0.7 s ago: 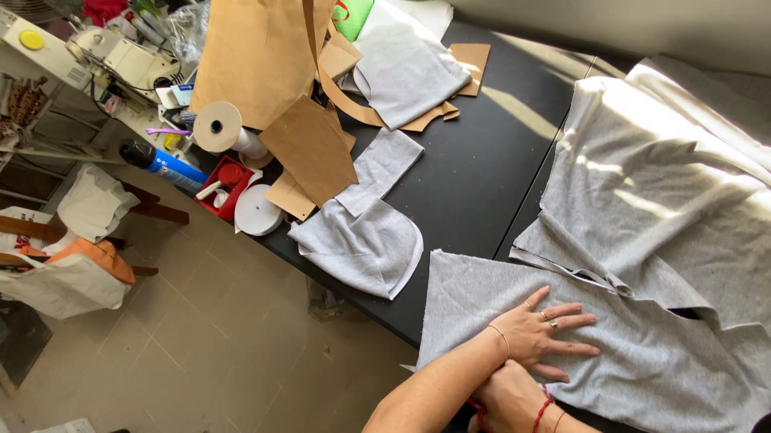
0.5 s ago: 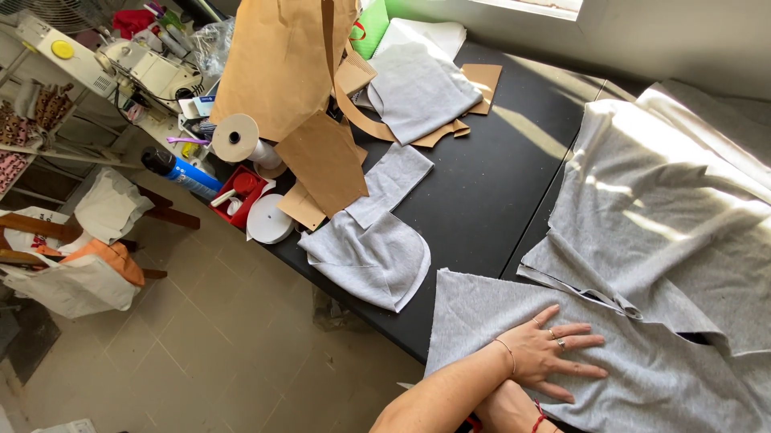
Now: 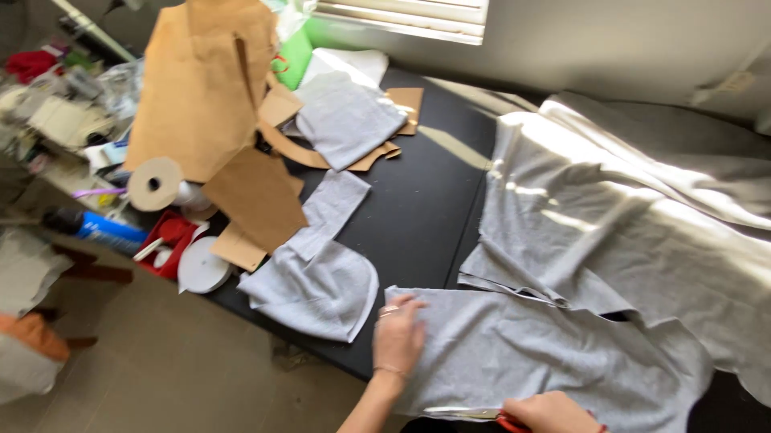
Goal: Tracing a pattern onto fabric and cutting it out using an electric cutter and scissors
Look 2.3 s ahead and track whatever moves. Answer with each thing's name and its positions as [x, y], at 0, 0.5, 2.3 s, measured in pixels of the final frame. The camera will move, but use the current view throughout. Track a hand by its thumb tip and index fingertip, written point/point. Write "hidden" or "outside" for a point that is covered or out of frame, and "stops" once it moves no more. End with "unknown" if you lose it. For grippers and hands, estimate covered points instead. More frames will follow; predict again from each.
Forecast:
red-handled scissors: [492, 416] outside [612, 432]
long cut piece of grey fabric: [548, 358] [485, 360] [362, 89]
left hand: [420, 324]/[425, 306] [355, 309]/[351, 309] [499, 301]/[499, 273]
right hand: [504, 424]/[526, 415] outside outside

